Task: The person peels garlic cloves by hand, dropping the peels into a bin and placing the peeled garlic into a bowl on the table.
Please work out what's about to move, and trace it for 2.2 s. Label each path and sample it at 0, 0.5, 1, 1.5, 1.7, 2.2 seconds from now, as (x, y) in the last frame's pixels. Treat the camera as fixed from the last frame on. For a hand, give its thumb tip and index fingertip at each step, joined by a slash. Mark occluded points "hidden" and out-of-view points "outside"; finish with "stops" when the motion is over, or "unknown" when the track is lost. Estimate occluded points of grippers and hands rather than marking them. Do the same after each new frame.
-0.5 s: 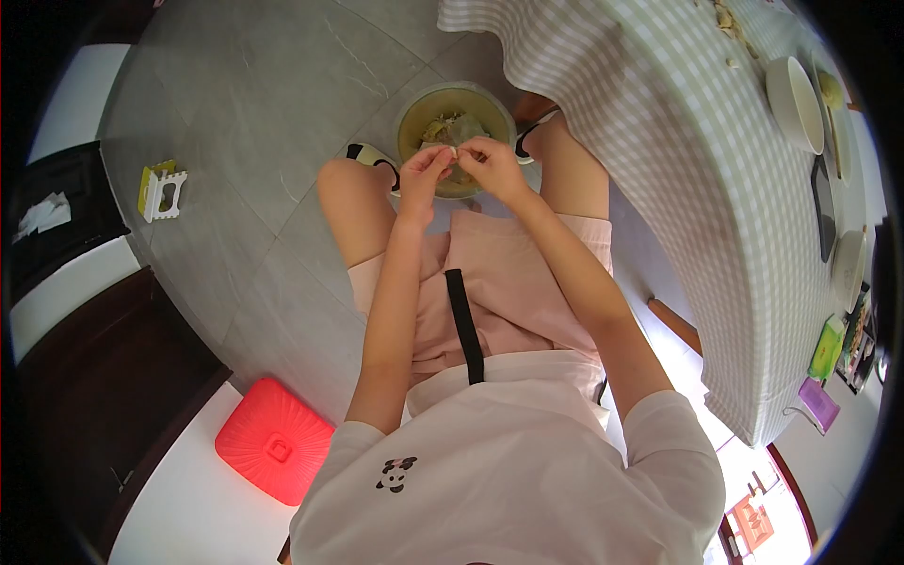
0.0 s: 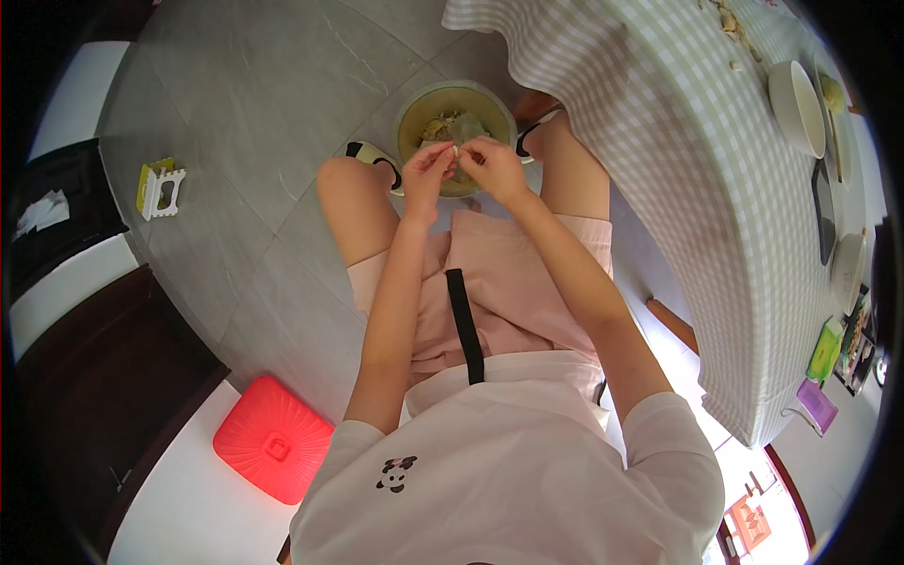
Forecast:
left hand: (448, 151)/(451, 145) (446, 152)/(452, 147) (442, 153)/(447, 153) (446, 145)/(451, 156) (425, 135)/(429, 156) (435, 155)/(440, 152)
right hand: (462, 156)/(464, 153) (463, 155)/(463, 152) (457, 144)/(451, 143) (481, 133)/(480, 134) (615, 111)/(609, 109) (818, 106)/(816, 103)

